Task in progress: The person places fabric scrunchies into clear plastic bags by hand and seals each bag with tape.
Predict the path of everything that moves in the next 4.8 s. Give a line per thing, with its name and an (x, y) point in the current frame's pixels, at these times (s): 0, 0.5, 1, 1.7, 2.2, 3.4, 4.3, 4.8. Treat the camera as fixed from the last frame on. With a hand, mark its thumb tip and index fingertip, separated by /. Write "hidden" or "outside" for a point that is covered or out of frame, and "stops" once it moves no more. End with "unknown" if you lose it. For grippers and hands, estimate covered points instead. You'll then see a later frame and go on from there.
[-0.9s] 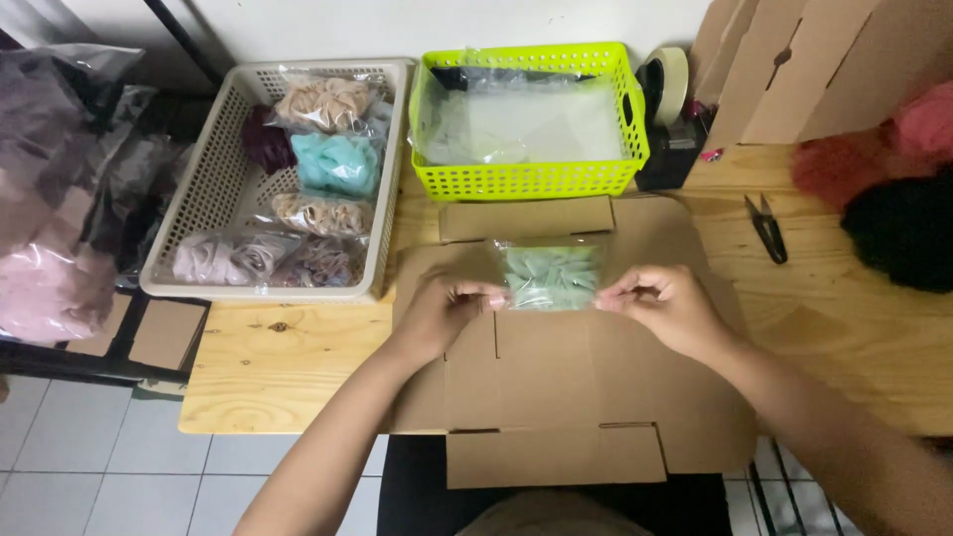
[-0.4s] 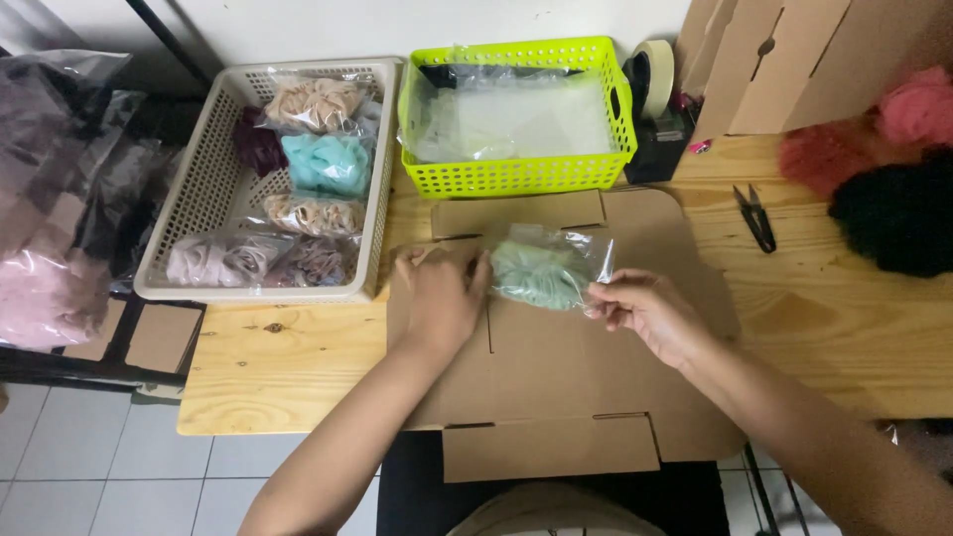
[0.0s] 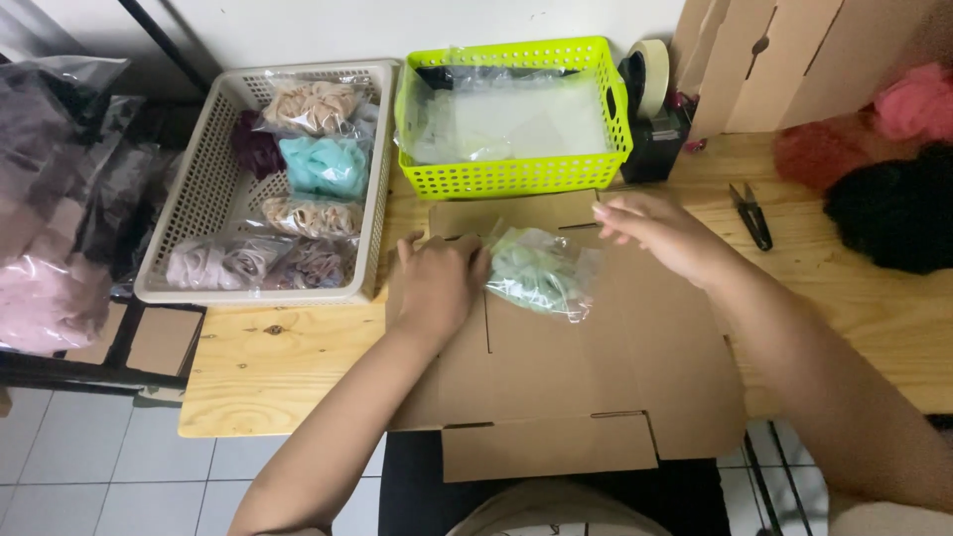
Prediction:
piece of clear tape: hidden hidden hidden (661, 127) (667, 146) (559, 248) (535, 262) hidden
left hand: (482, 252)/(475, 257) (480, 237)/(458, 203) (534, 292)/(514, 249) (549, 323)/(516, 248) (550, 320)/(517, 241) (551, 319)/(521, 242) stops
right hand: (598, 212)/(593, 218) (542, 266)/(542, 263) (652, 139)/(666, 142) (663, 115)/(663, 122) (671, 140)/(706, 130) (560, 252)/(575, 231) (543, 261)/(553, 245) (586, 278)/(555, 272)

